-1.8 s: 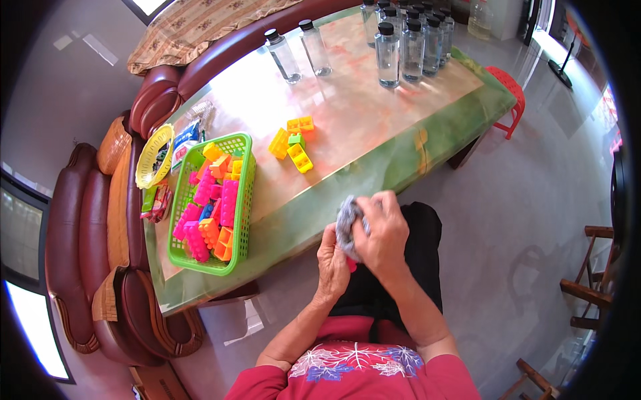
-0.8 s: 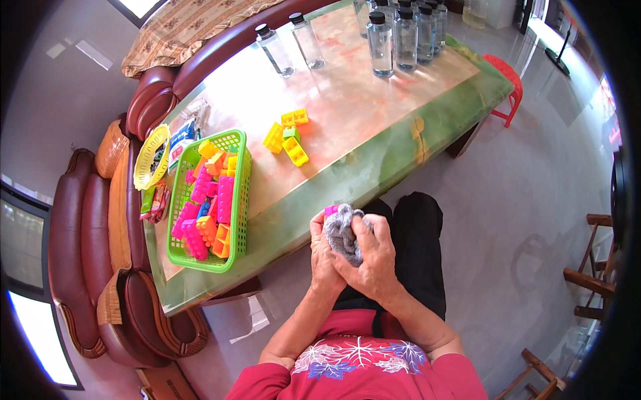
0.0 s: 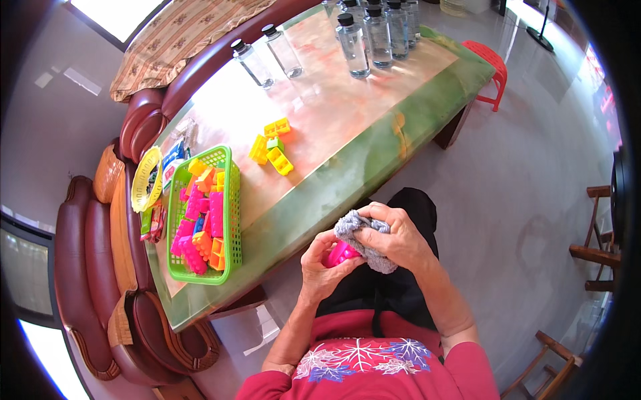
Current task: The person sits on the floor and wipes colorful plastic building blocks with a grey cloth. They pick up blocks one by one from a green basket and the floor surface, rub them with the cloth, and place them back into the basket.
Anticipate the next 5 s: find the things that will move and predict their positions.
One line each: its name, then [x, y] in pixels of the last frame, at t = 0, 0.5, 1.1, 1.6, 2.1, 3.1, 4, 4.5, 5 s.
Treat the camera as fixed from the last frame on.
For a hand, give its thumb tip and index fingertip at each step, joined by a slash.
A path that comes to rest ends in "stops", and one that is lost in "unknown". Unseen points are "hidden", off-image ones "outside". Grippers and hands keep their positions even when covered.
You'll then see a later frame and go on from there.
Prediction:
grey cloth: [363, 238] [324, 274] [332, 260] [340, 233] [347, 243] [348, 247] [337, 250] [350, 269] [335, 272]
long pink building block: [340, 254] [323, 234] [324, 230] [329, 248] [331, 246] [329, 245] [321, 245] [323, 249] [315, 247]
left hand: [360, 259]/[343, 229] [302, 224]/[314, 222] [302, 222]/[324, 215] [315, 227]/[330, 225] [322, 232]/[332, 225] [316, 236]/[325, 227] [304, 233]/[316, 228] [304, 232]/[319, 227] [297, 234]/[311, 232]
right hand: [359, 233]/[353, 222] [331, 279]/[331, 261] [335, 265]/[336, 247] [347, 245]/[342, 229] [345, 247]/[341, 232] [348, 249]/[344, 230] [337, 257]/[336, 241] [339, 267]/[335, 255] [330, 281]/[323, 265]

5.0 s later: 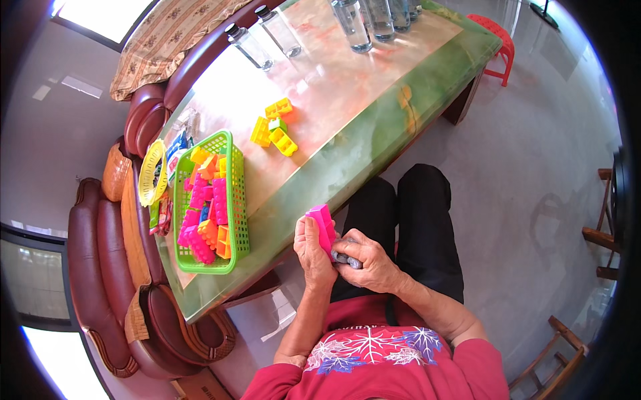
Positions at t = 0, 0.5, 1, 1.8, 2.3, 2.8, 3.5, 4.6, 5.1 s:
grey cloth: [346, 256] [348, 237] [349, 260] [347, 245] [361, 235] [359, 253] [353, 234] [357, 246] [368, 286]
long pink building block: [324, 230] [326, 229] [321, 224] [328, 224] [337, 235] [332, 238] [334, 242] [340, 244] [336, 235]
left hand: [304, 218]/[319, 214] [309, 218]/[325, 211] [299, 212]/[322, 206] [309, 221]/[330, 213] [320, 218]/[333, 207] [335, 230]/[331, 212] [315, 224]/[331, 216] [329, 223]/[338, 210] [342, 232]/[323, 214]
right hand: [340, 265]/[333, 249] [348, 254]/[340, 226] [346, 264]/[339, 245] [345, 257]/[340, 232] [358, 246]/[357, 224] [365, 262]/[358, 242] [354, 222]/[349, 210] [356, 238]/[355, 227] [361, 268]/[353, 273]

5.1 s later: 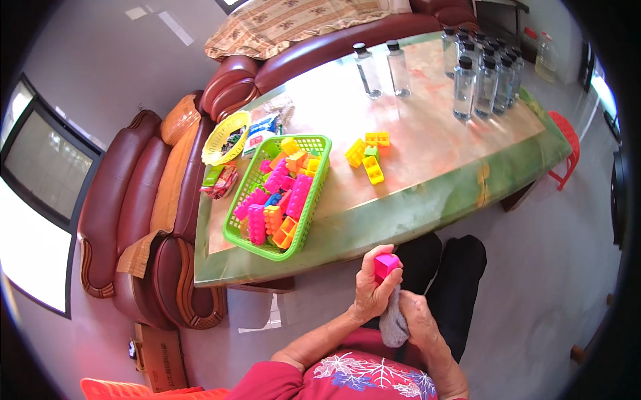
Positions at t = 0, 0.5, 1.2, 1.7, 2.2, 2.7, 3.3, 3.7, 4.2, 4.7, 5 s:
grey cloth: [394, 320] [411, 296] [426, 283] [423, 285] [394, 252] [392, 249] [412, 247] [413, 267] [408, 264] [409, 271] [405, 262]
long pink building block: [387, 267] [251, 174] [262, 173] stops
yellow building block: [373, 170] [373, 170] [373, 170] [364, 186] [392, 232] [393, 240] [393, 250] stops
left hand: [395, 266]/[388, 245] [262, 176]/[242, 158] [364, 178]/[345, 160] [368, 190]/[355, 175] [381, 229]/[396, 222] [382, 239]/[388, 224] [381, 234]/[398, 230] [372, 233]/[388, 229] [379, 235]/[391, 230] [389, 249]/[392, 237] [379, 244]/[388, 237]
right hand: [395, 302]/[385, 305] [416, 282]/[404, 279] [435, 270]/[419, 269] [429, 274]/[414, 272] [397, 260]/[402, 243] [397, 251]/[400, 233] [412, 244]/[417, 230] [418, 267]/[426, 252] [402, 265]/[412, 248] [409, 264]/[417, 251] [403, 261]/[412, 248]

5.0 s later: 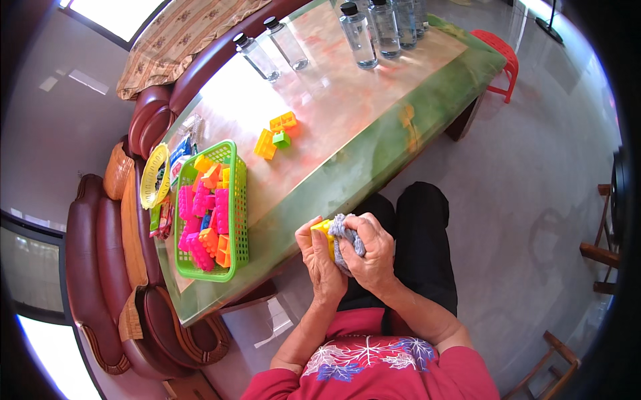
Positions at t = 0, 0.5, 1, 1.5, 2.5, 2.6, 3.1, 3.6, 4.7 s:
grey cloth: [346, 241] [370, 250] [356, 251] [349, 235] [333, 257] [337, 270] [342, 241] [349, 252] [343, 268]
yellow building block: [324, 236] [334, 246] [334, 253] [331, 247] [325, 236] [323, 240] [329, 249] [332, 250] [326, 248]
left hand: [311, 232]/[320, 221] [332, 247]/[330, 240] [318, 242]/[329, 239] [314, 234]/[336, 222] [304, 229]/[322, 223] [302, 228]/[323, 222] [316, 231]/[336, 224] [321, 237]/[338, 226] [308, 235]/[328, 229]
right hand: [343, 240]/[345, 224] [361, 254]/[362, 237] [352, 235]/[348, 231] [348, 241]/[349, 223] [335, 269]/[331, 255] [338, 280]/[335, 266] [341, 251]/[340, 234] [341, 254]/[341, 239] [344, 269]/[336, 254]

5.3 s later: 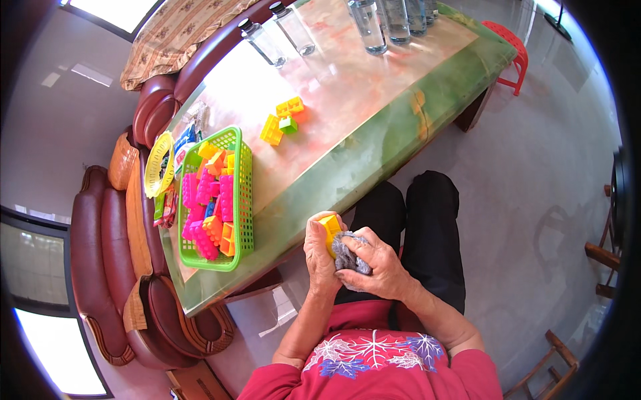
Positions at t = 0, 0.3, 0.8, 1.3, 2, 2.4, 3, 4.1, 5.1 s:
grey cloth: [351, 255] [366, 270] [349, 267] [364, 247] [381, 245] [396, 228] [392, 227] [353, 224] [362, 234]
yellow building block: [330, 233] [337, 235] [334, 236] [345, 241] [214, 206] [207, 189] stops
small green building block: [288, 126] [288, 126] [288, 126] [288, 126] [288, 126] [288, 126] [291, 127] hidden [337, 219]
left hand: [309, 224]/[331, 215] [316, 220]/[342, 216] [310, 220]/[337, 217] [326, 224]/[349, 219] [226, 198]/[219, 193] [214, 182]/[190, 171] [299, 134]/[292, 123] [333, 218]/[343, 197] [341, 223]/[346, 206]
right hand: [345, 268]/[344, 244] [356, 266]/[351, 254] [352, 279]/[348, 268] [362, 253]/[362, 236] [375, 243]/[371, 234] [390, 222]/[388, 217] [386, 222]/[381, 215] [349, 213]/[353, 200] [353, 226]/[351, 212]

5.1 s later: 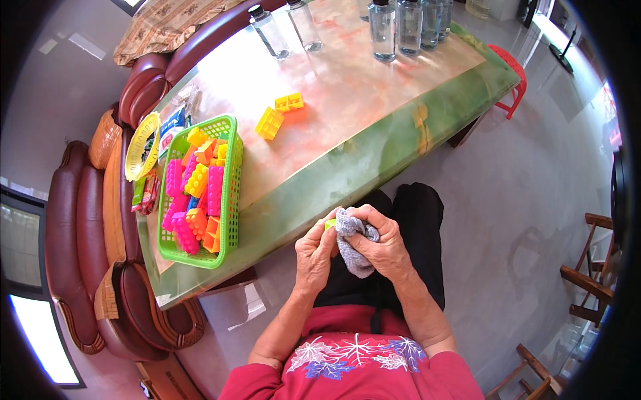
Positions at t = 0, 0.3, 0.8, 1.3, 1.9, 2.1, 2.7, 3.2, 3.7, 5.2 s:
grey cloth: [355, 241] [354, 240] [359, 245] [369, 260] [352, 249] [361, 264] [366, 275] [374, 272] [373, 281] [358, 260]
small green building block: [330, 224] [334, 232] [339, 232] [345, 256] [336, 242] [347, 246] [351, 254] [355, 250] [357, 259] [341, 254]
left hand: [334, 228]/[338, 210] [338, 235]/[341, 217] [340, 235]/[344, 231] [352, 264]/[344, 242] [347, 251]/[336, 235] [346, 255]/[341, 239] [347, 262]/[350, 243] [347, 264]/[347, 232] [353, 272]/[354, 244] [341, 257]/[336, 245]
right hand: [346, 232]/[345, 218] [347, 224]/[344, 215] [357, 232]/[357, 224] [354, 253]/[357, 244] [352, 259]/[353, 237] [354, 267]/[351, 249] [360, 276]/[355, 257] [361, 266]/[361, 252] [365, 278]/[359, 253] [353, 257]/[355, 240]

